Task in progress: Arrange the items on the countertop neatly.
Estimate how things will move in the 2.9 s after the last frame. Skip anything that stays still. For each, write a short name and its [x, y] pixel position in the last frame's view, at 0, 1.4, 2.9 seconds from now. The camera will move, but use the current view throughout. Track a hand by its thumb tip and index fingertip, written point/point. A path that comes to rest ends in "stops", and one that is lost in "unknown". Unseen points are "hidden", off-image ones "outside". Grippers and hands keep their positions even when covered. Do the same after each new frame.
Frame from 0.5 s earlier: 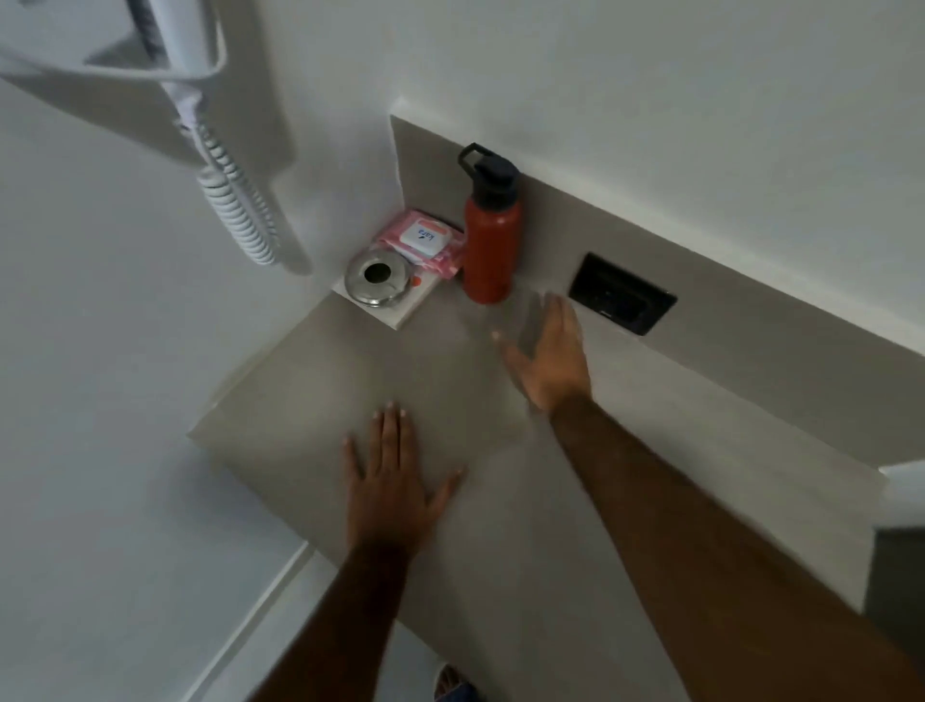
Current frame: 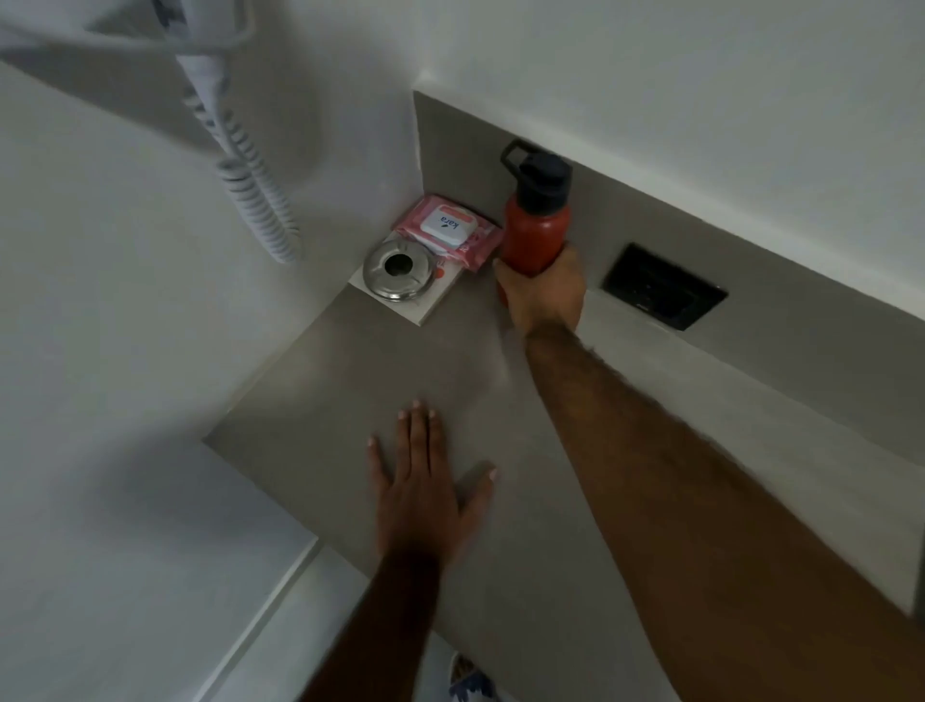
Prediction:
red water bottle with black lid: [533, 232] [878, 388] [878, 388]
pink wet wipes pack: [449, 230] [449, 230] [665, 353]
round steel ashtray: [399, 268] [399, 268] [554, 299]
left hand: [487, 468]/[429, 417] [479, 466]/[428, 420] [530, 339]/[551, 304]
right hand: [497, 261]/[544, 247] [646, 382]/[680, 395] [605, 383]/[655, 342]

